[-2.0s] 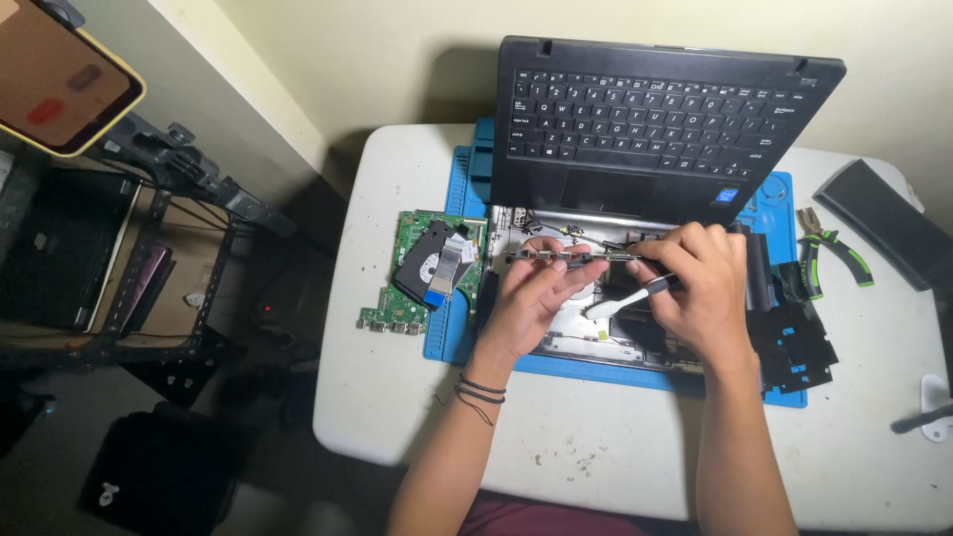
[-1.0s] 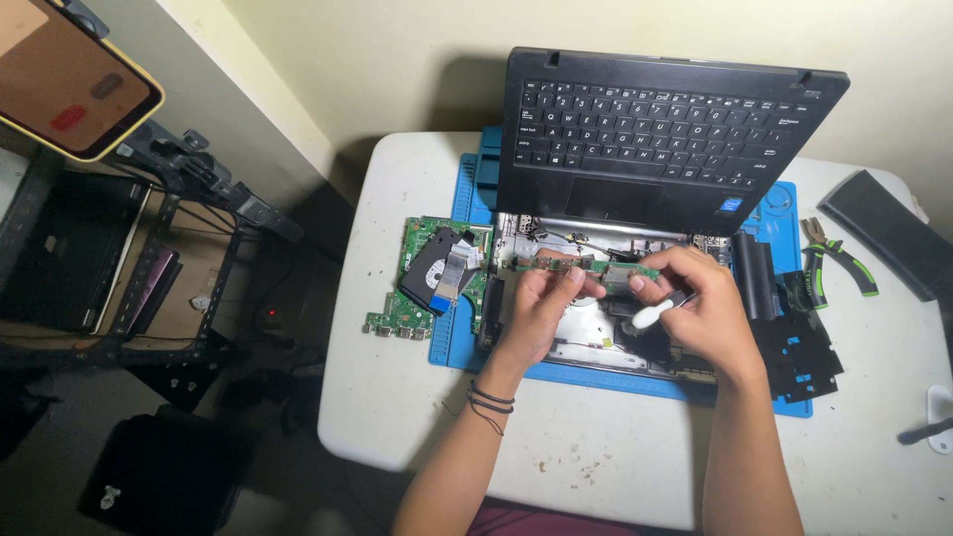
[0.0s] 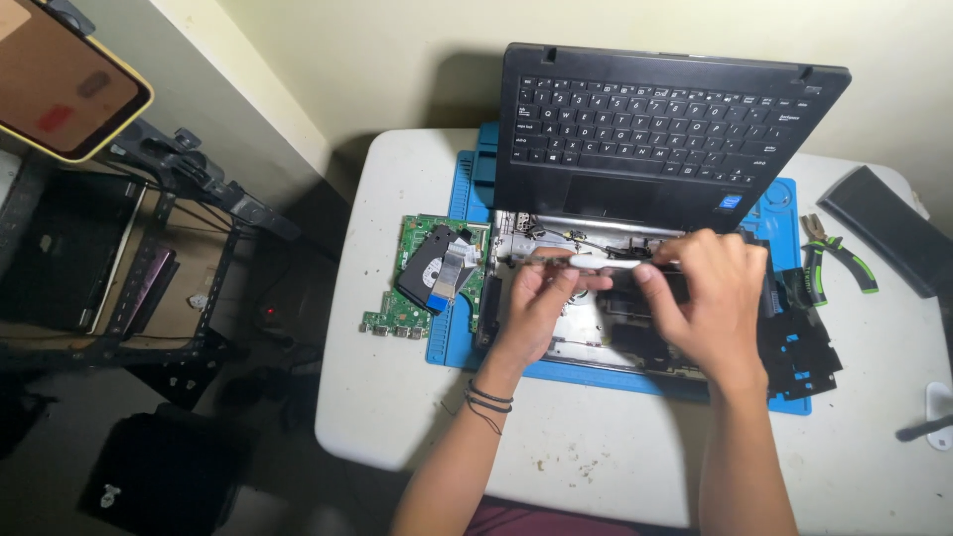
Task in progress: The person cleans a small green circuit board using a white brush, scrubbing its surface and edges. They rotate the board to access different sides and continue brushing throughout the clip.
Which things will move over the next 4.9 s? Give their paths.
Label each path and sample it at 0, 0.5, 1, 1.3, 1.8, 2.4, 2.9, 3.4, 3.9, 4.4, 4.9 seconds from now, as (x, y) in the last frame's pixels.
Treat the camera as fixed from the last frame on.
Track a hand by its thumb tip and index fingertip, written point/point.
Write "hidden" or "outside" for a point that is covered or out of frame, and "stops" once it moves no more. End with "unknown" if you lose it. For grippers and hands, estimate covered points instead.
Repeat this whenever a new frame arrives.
small green circuit board: (581, 264) (564, 274) (566, 288) (561, 282) (598, 284) (664, 279) (680, 274) (667, 276) (632, 268) (573, 265) (560, 270)
white toothbrush with dark handle: (637, 264) (645, 254) (604, 277) (624, 289) (628, 290) (634, 292) (634, 292) (606, 269) (607, 267) (634, 274) (620, 276)
left hand: (574, 264)/(579, 258) (548, 264)/(549, 265) (552, 270)/(555, 269) (554, 273)/(558, 271) (603, 281)/(598, 285) (615, 286)/(614, 278) (643, 289)/(652, 259) (636, 289)/(642, 267) (618, 268)/(629, 263) (578, 257)/(578, 258) (558, 261)/(561, 254)
right hand: (638, 271)/(658, 266) (660, 261)/(658, 254) (593, 281)/(587, 268) (633, 265)/(631, 250) (617, 299)/(614, 266) (678, 291)/(678, 271) (694, 292)/(695, 270) (682, 293)/(681, 270) (643, 285)/(647, 262) (636, 264)/(637, 254) (611, 282)/(615, 268)

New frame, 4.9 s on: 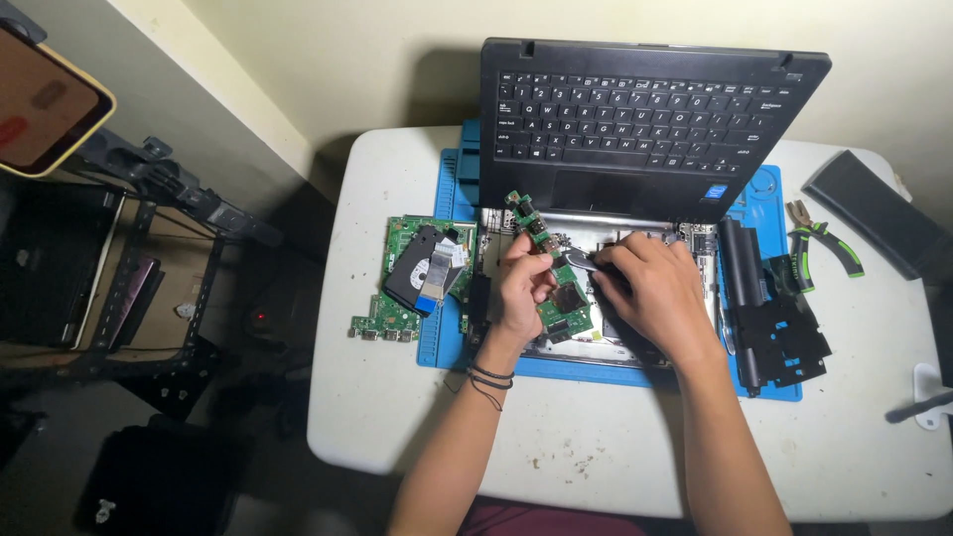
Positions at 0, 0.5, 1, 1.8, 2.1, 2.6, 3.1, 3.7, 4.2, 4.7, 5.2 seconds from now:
small green circuit board: (548, 266) (505, 274) (534, 263) (544, 257) (555, 256) (561, 243) (555, 243) (562, 242) stops
white toothbrush with dark handle: (608, 271) (593, 258) (627, 231) (611, 251) (617, 250) (641, 245) (636, 252) (615, 259) (612, 258) (621, 257) (645, 245)
left hand: (545, 258)/(549, 251) (491, 256)/(499, 259) (529, 260)/(535, 257) (543, 251)/(552, 242) (553, 259)/(564, 257) (552, 242)/(549, 228) (562, 248)/(556, 241) (569, 251)/(558, 243) (568, 248)/(555, 240) (567, 251)/(557, 242) (571, 250)/(566, 233)
right hand: (599, 277)/(603, 262) (608, 270)/(615, 263) (646, 244)/(643, 241) (638, 251)/(628, 252) (644, 245)/(635, 250) (662, 239)/(650, 244) (665, 247)/(665, 262) (649, 251)/(648, 267) (650, 250)/(648, 266) (658, 247)/(658, 267) (680, 241)/(673, 259)

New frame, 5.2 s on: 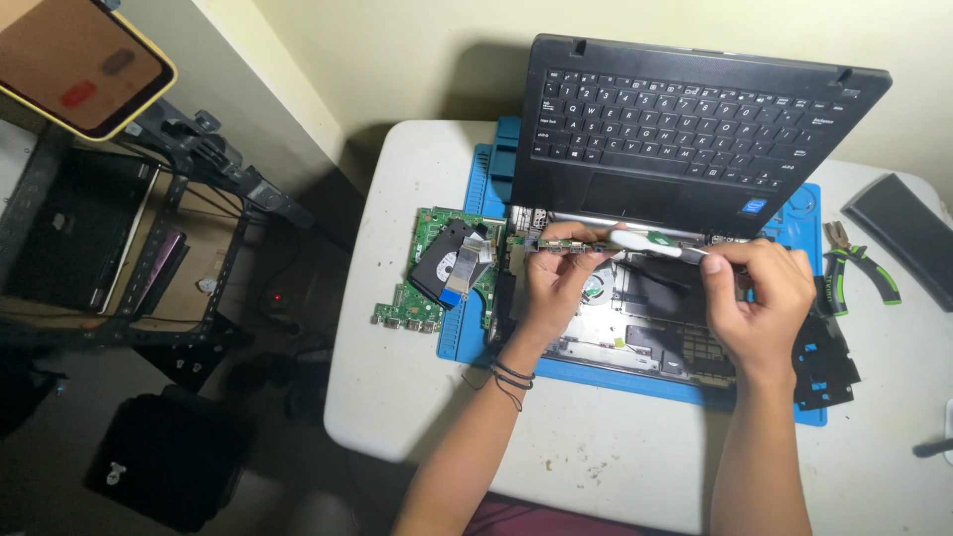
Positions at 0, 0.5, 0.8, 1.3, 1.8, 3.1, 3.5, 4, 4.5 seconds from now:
small green circuit board: (599, 246) (603, 260) (613, 249) (611, 248) (610, 245) (613, 244) (616, 246) (616, 252) (619, 259)
white toothbrush with dark handle: (682, 253) (674, 268) (685, 265) (673, 264) (658, 285) (634, 267) (676, 250) (694, 237) (697, 238)
left hand: (605, 253)/(601, 236) (619, 264)/(614, 253) (607, 261)/(606, 254) (601, 256)/(601, 238) (589, 248)/(614, 222) (615, 265)/(614, 236) (603, 261)/(605, 242) (600, 268)/(606, 243) (602, 270)/(600, 254)
right hand: (717, 252)/(708, 270) (663, 264)/(667, 259) (667, 263)/(672, 259) (663, 272)/(680, 238) (669, 264)/(675, 262) (666, 257)/(674, 275) (713, 247)/(710, 264) (722, 236)/(713, 250) (727, 238)/(717, 251)

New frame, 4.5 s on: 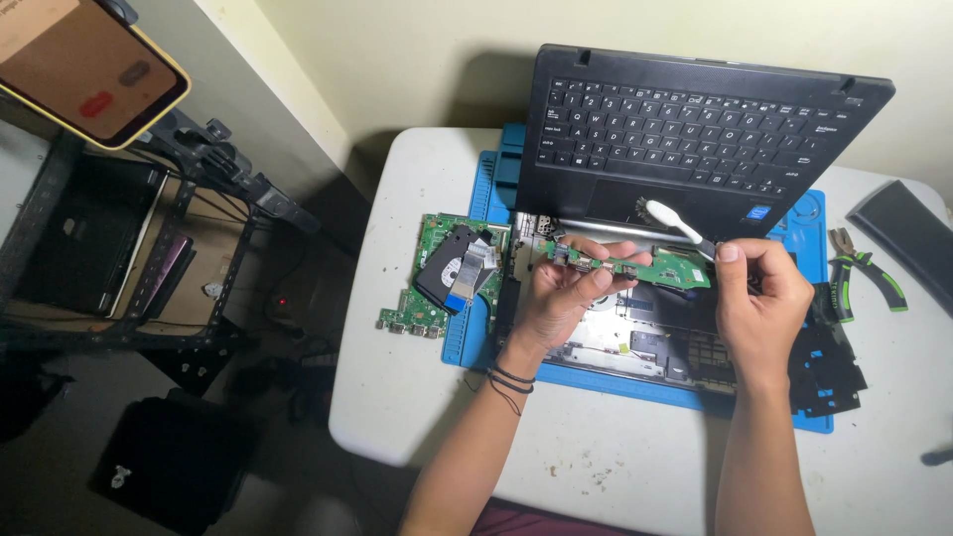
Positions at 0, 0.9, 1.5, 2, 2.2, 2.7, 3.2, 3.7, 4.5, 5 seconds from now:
small green circuit board: (625, 266) (628, 290) (585, 295) (588, 300) (582, 296) (582, 292) stops
white toothbrush with dark handle: (703, 246) (701, 253) (658, 257) (647, 257) (662, 255) (677, 250) (655, 257) (682, 246) (679, 251) (674, 258)
left hand: (608, 277)/(606, 261) (609, 279)/(612, 214) (585, 269)/(610, 205) (595, 276)/(627, 218) (584, 269)/(619, 213) (578, 267)/(611, 209) (589, 272)/(622, 211) (577, 264)/(602, 204) (589, 272)/(604, 203) (591, 276)/(606, 201)
right hand: (733, 245)/(723, 259) (734, 248)/(731, 267) (681, 254)/(687, 268) (665, 255)/(677, 267) (684, 252)/(696, 266) (707, 250)/(713, 272) (679, 254)/(691, 267) (713, 245)/(723, 273) (710, 246)/(719, 273) (709, 252)/(716, 277)

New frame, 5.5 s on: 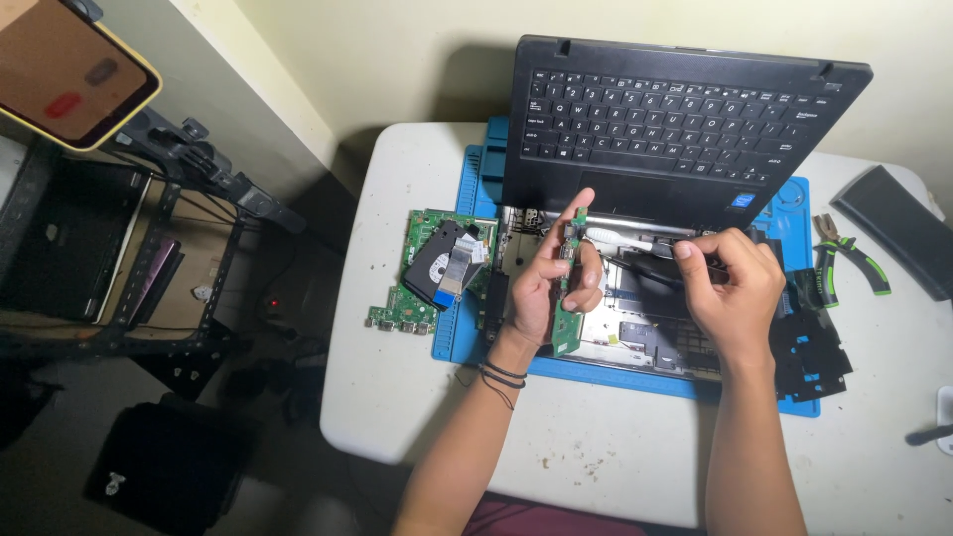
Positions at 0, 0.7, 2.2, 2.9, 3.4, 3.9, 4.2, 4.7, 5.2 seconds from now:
white toothbrush with dark handle: (655, 249) (651, 251) (644, 250) (630, 278) (631, 245) (655, 238) (642, 242) stops
left hand: (570, 264)/(589, 194) (558, 268)/(586, 196) (566, 271)/(591, 194) (555, 254)/(569, 192) (575, 254)/(581, 188) (566, 248)/(585, 191) stops
right hand: (686, 241)/(692, 266) (684, 243)/(689, 268) (667, 243)/(674, 256) (613, 290)/(625, 274) (650, 247)/(650, 255) (669, 239)/(673, 253) (656, 245)/(661, 257) stops

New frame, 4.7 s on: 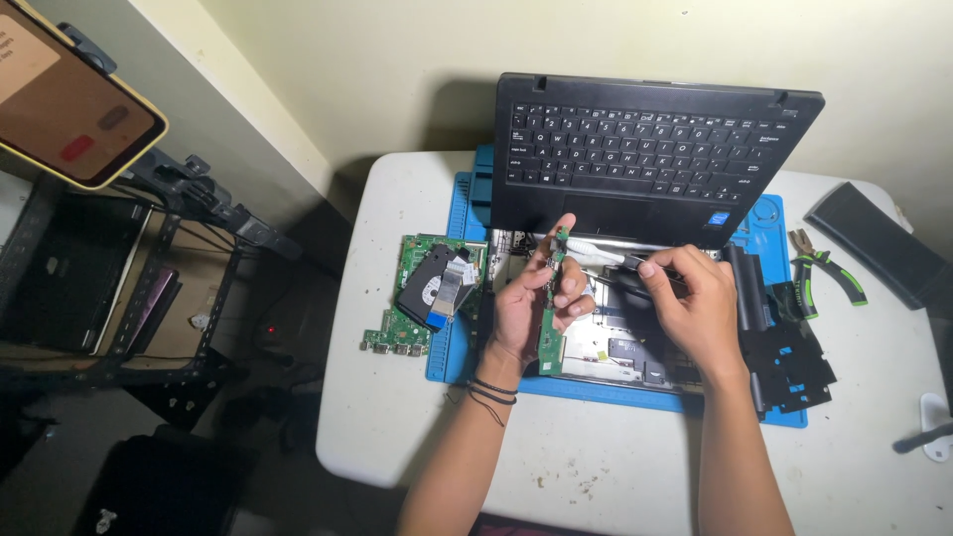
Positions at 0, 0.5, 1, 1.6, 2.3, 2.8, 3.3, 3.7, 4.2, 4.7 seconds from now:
white toothbrush with dark handle: (627, 261) (623, 263) (625, 260) (638, 255) (619, 263) (615, 263) (614, 264) (618, 263) (615, 264) (644, 250)

